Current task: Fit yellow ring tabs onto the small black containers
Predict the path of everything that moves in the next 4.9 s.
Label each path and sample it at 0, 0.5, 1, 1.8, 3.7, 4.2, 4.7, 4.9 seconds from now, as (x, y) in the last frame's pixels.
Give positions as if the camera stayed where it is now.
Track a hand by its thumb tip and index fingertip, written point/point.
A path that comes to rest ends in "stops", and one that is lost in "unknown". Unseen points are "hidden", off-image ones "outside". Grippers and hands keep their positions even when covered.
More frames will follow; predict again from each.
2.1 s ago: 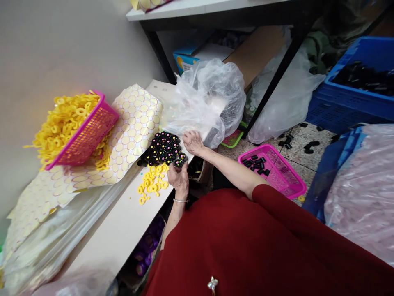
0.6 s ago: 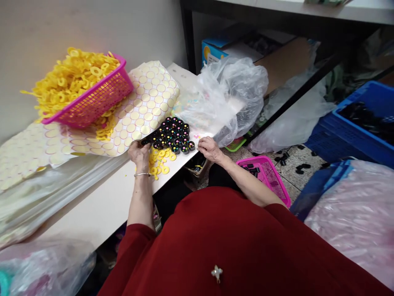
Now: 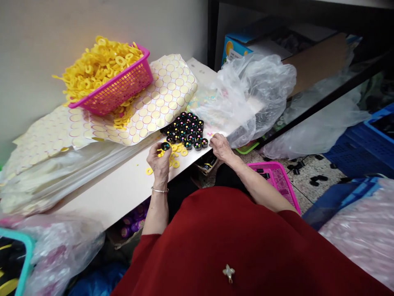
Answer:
small black container: (166, 146) (194, 159) (194, 161) (193, 159) (189, 146) stops
left hand: (169, 147)/(163, 143) (197, 161)/(192, 155) (194, 162)/(193, 156) (197, 161)/(192, 156) (164, 131)/(164, 132) (165, 134)/(164, 132) unknown
right hand: (210, 143)/(209, 145) (204, 150)/(202, 154) (194, 157)/(194, 162) (197, 155)/(194, 155) (210, 132)/(209, 135) (210, 132)/(212, 137) (209, 132)/(210, 136) (209, 131)/(209, 135)

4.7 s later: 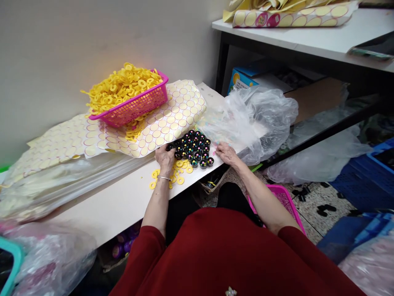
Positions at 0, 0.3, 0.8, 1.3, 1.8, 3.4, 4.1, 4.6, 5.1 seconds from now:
small black container: (169, 148) (168, 149) (200, 179) (198, 180) (199, 182) hidden hidden hidden hidden
right hand: (215, 151)/(216, 154) (215, 150)/(215, 153) (217, 160)/(214, 161) (199, 179)/(198, 183) (201, 181)/(199, 183) (220, 158)/(218, 159) (217, 150)/(214, 150) stops

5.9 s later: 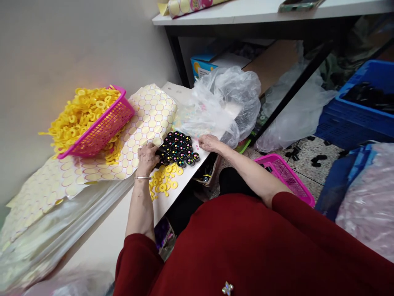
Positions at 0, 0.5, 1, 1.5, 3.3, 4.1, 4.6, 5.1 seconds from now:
small black container: hidden (159, 162) (192, 178) (191, 181) (138, 182) (136, 202) (163, 197) (167, 196)
left hand: (158, 155)/(160, 151) (165, 163)/(162, 158) (195, 180)/(184, 168) (194, 185)/(187, 172) (145, 178)/(134, 178) (144, 198)/(131, 200) (167, 197)/(155, 196) (172, 195)/(160, 193)
right hand: (201, 145)/(199, 146) (202, 145)/(200, 147) (191, 175)/(193, 179) (193, 179)/(195, 185) unknown

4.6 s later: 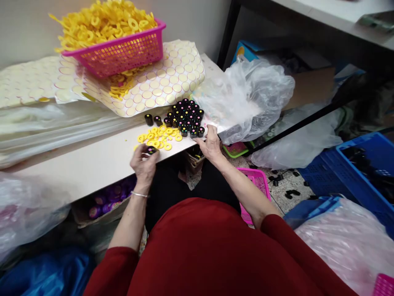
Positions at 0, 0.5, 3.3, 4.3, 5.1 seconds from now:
yellow ring tab: hidden hidden hidden (162, 144) (151, 147)
right hand: (195, 137)/(203, 125) (192, 135)/(197, 122) (189, 183)/(187, 180) (158, 148)/(161, 143) (148, 150)/(148, 149)

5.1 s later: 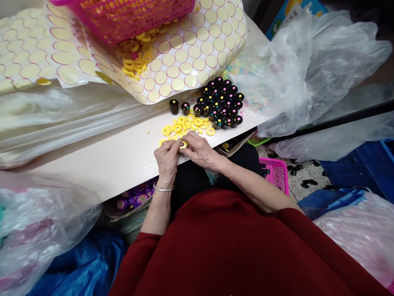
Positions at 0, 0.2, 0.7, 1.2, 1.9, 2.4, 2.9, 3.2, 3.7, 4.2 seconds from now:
small black container: (183, 146) (183, 149) (183, 148) (183, 148) (260, 180) (258, 177) (254, 177) (250, 178) (240, 173) (241, 174)
yellow ring tab: (183, 144) (183, 148) (183, 146) (185, 146) (273, 182) (272, 178) (265, 179) (261, 178) (248, 173) (246, 173)
left hand: (181, 139)/(180, 143) (180, 139)/(181, 144) (180, 139)/(180, 144) (192, 151)/(185, 144) (271, 190)/(274, 177) (272, 184)/(271, 177) (271, 188)/(266, 177) (266, 188)/(261, 180) (253, 180)/(247, 172) (254, 181)/(247, 172)
right hand: (181, 148)/(180, 146) (181, 141)/(181, 144) (182, 139)/(180, 142) (187, 145)/(186, 143) (279, 187)/(270, 175) (272, 184)/(269, 176) (276, 176)/(262, 171) (263, 186)/(255, 174) (249, 182)/(241, 166) (253, 173)/(241, 168)

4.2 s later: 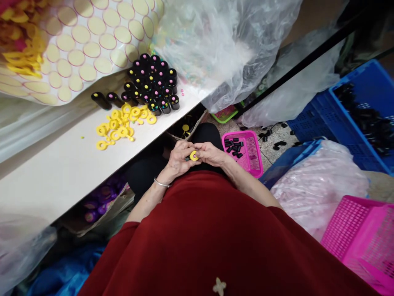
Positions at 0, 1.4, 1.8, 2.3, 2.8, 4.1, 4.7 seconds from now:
small black container: (193, 157) (184, 131) hidden hidden hidden hidden hidden
yellow ring tab: (194, 155) (183, 136) hidden hidden hidden hidden hidden
small black container: (175, 102) (175, 102) (173, 104) (164, 125) (156, 131) (145, 136) (146, 133)
left hand: (202, 161)/(198, 154) (135, 132)/(131, 128) (156, 118)/(149, 112) (163, 135)/(160, 121) (158, 132)/(153, 125) (150, 137)/(148, 131) (139, 127)/(145, 133)
right hand: (195, 154)/(190, 151) (179, 126)/(178, 120) (176, 110)/(169, 95) (166, 129)/(159, 123) (180, 100)/(177, 102) (144, 135)/(139, 131) (141, 134)/(138, 126)

